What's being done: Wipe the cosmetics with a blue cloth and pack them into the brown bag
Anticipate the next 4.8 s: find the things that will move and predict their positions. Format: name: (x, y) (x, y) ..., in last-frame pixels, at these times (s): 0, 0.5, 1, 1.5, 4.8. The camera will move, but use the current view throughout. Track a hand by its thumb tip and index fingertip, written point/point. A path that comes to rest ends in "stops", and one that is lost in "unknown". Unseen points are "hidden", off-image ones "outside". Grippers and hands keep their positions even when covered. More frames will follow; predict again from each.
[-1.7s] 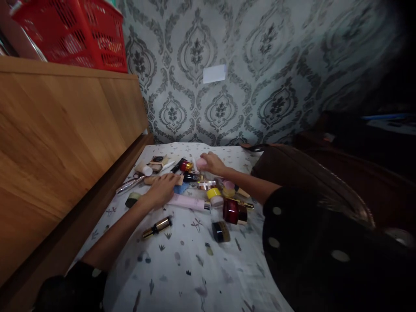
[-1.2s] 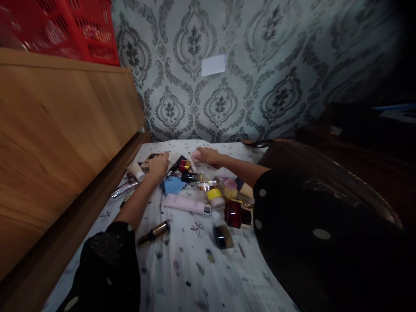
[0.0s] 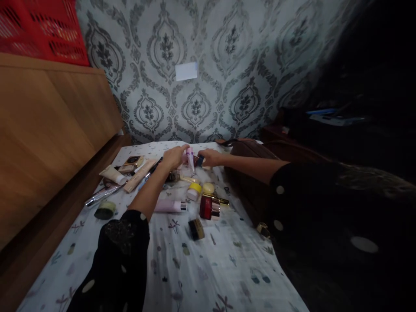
red jar with metallic lid: (209, 208) (209, 208) (202, 192) (206, 181) (206, 181)
blue cloth: (153, 189) (153, 189) (147, 182) (150, 184) (150, 184)
brown leather bag: (266, 165) (266, 165) (266, 165) (266, 165) (258, 191)
long pink tube: (168, 206) (168, 206) (176, 195) (163, 198) (163, 198)
small jar with yellow lid: (194, 191) (194, 191) (191, 182) (190, 185) (190, 185)
small white and pink tube: (190, 159) (182, 169) stops
left hand: (182, 157)/(188, 148) (171, 155)/(168, 151) (168, 196)/(175, 189) (121, 216)/(132, 211) (225, 133)/(222, 134)
right hand: (204, 165)/(198, 160) (201, 171)/(196, 160) (202, 196)/(189, 188) (193, 236)/(181, 232) (318, 196)/(305, 190)

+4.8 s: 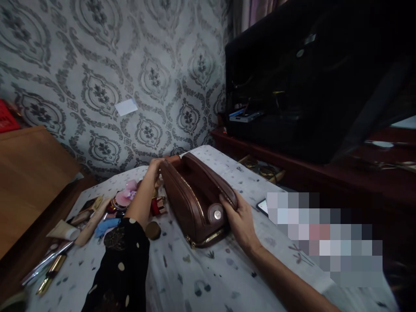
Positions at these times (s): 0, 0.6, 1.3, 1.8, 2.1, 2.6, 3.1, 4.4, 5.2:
red jar with metallic lid: (158, 206) (158, 206) (153, 206) (126, 202) (125, 228) (125, 253) (123, 258) (133, 242) (142, 235)
blue cloth: (107, 227) (107, 227) (107, 227) (107, 227) (107, 227) (103, 225) (108, 244) (122, 254) (136, 254)
dark jar with gold lid: (153, 231) (153, 231) (153, 231) (149, 215) stops
left hand: (166, 153)/(166, 154) (167, 169)/(171, 171) (159, 215)/(156, 200) (133, 208)/(128, 200) (133, 237)/(125, 219) (93, 230)/(94, 229) (102, 239)/(97, 243) (123, 242)/(126, 237) (132, 252)/(136, 249)
right hand: (220, 195)/(217, 190) (218, 193)/(219, 185) (150, 235)/(150, 215) (149, 222)/(145, 207) (132, 226)/(136, 216) (122, 264)/(124, 239) (119, 272)/(120, 243) (126, 241)/(136, 234) (136, 248)/(140, 231)

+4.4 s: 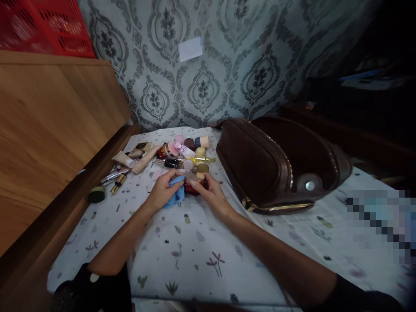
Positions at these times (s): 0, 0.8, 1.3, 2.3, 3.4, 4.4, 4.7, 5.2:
red jar with metallic lid: (193, 184) (200, 182) (193, 188) (199, 184) (197, 182) (191, 190) (190, 195) (192, 196)
blue cloth: (176, 191) (190, 195) (181, 190) (180, 193) (185, 185) (169, 193) (168, 199) (171, 201)
left hand: (184, 181)/(185, 178) (193, 191)/(196, 190) (187, 181)/(189, 180) (181, 183)/(189, 180) (193, 190)/(194, 172) (180, 182)/(181, 178) (175, 180)/(172, 191) (172, 206)/(180, 195)
right hand: (191, 180)/(193, 179) (193, 189)/(199, 178) (193, 196)/(183, 174) (187, 193)/(192, 174) (196, 180)/(196, 169) (190, 193)/(189, 184) (189, 197)/(192, 190) (191, 200)/(190, 182)

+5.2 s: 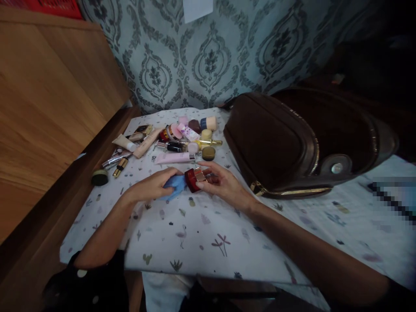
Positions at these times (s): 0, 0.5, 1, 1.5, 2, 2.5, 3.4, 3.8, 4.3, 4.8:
red jar with metallic lid: (198, 179) (197, 183) (198, 180) (198, 176) (200, 174) (202, 176) (206, 171) (209, 168) (206, 169) (200, 178)
blue cloth: (175, 185) (183, 179) (186, 175) (183, 178) (187, 177) (188, 177) (194, 181) (195, 180) (187, 186) (180, 184)
left hand: (176, 190)/(185, 179) (182, 175)/(190, 171) (180, 178)/(193, 175) (176, 179)/(189, 178) (182, 180)/(192, 177) (182, 180)/(193, 178) (191, 184)/(199, 182) (188, 184)/(201, 182) (189, 181)/(192, 177) (184, 172)/(188, 164)
right hand: (197, 184)/(196, 166) (198, 187)/(194, 169) (198, 181)/(198, 169) (199, 180)/(199, 165) (199, 178)/(199, 165) (202, 170)/(204, 171) (208, 163)/(211, 167) (214, 160)/(210, 169) (214, 163)/(207, 159) (209, 174)/(200, 164)

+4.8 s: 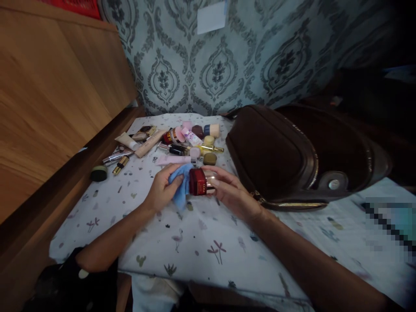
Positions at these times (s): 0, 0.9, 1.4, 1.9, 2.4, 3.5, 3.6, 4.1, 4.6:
red jar with metallic lid: (202, 182) (201, 181) (215, 172) (221, 171) (217, 175) (404, 89) outside (382, 88) (332, 100)
blue cloth: (181, 185) (183, 197) (185, 186) (187, 177) (178, 179) (179, 183) stops
left hand: (186, 174)/(191, 167) (203, 188)/(200, 171) unknown
right hand: (211, 179)/(203, 168) (200, 198)/(203, 170) (208, 194)/(210, 163) (219, 182)/(216, 162) (214, 185)/(211, 164) (385, 129)/outside outside (365, 118)/(380, 98) (313, 124)/(330, 89)

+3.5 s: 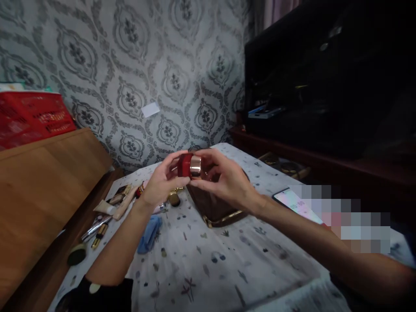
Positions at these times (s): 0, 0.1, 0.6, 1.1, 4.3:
red jar with metallic lid: (189, 166) (199, 154) (211, 150) (206, 153) hidden
brown leather bag: (216, 201) (216, 201) (216, 201) (216, 201) (216, 191)
left hand: (191, 178)/(186, 153) (200, 165)/(195, 142) (214, 158)/(211, 141) (212, 163)/(213, 150) (195, 161)/(199, 159)
right hand: (191, 180)/(194, 157) (199, 169)/(202, 147) (215, 162)/(215, 152) (207, 164)/(205, 147) unknown

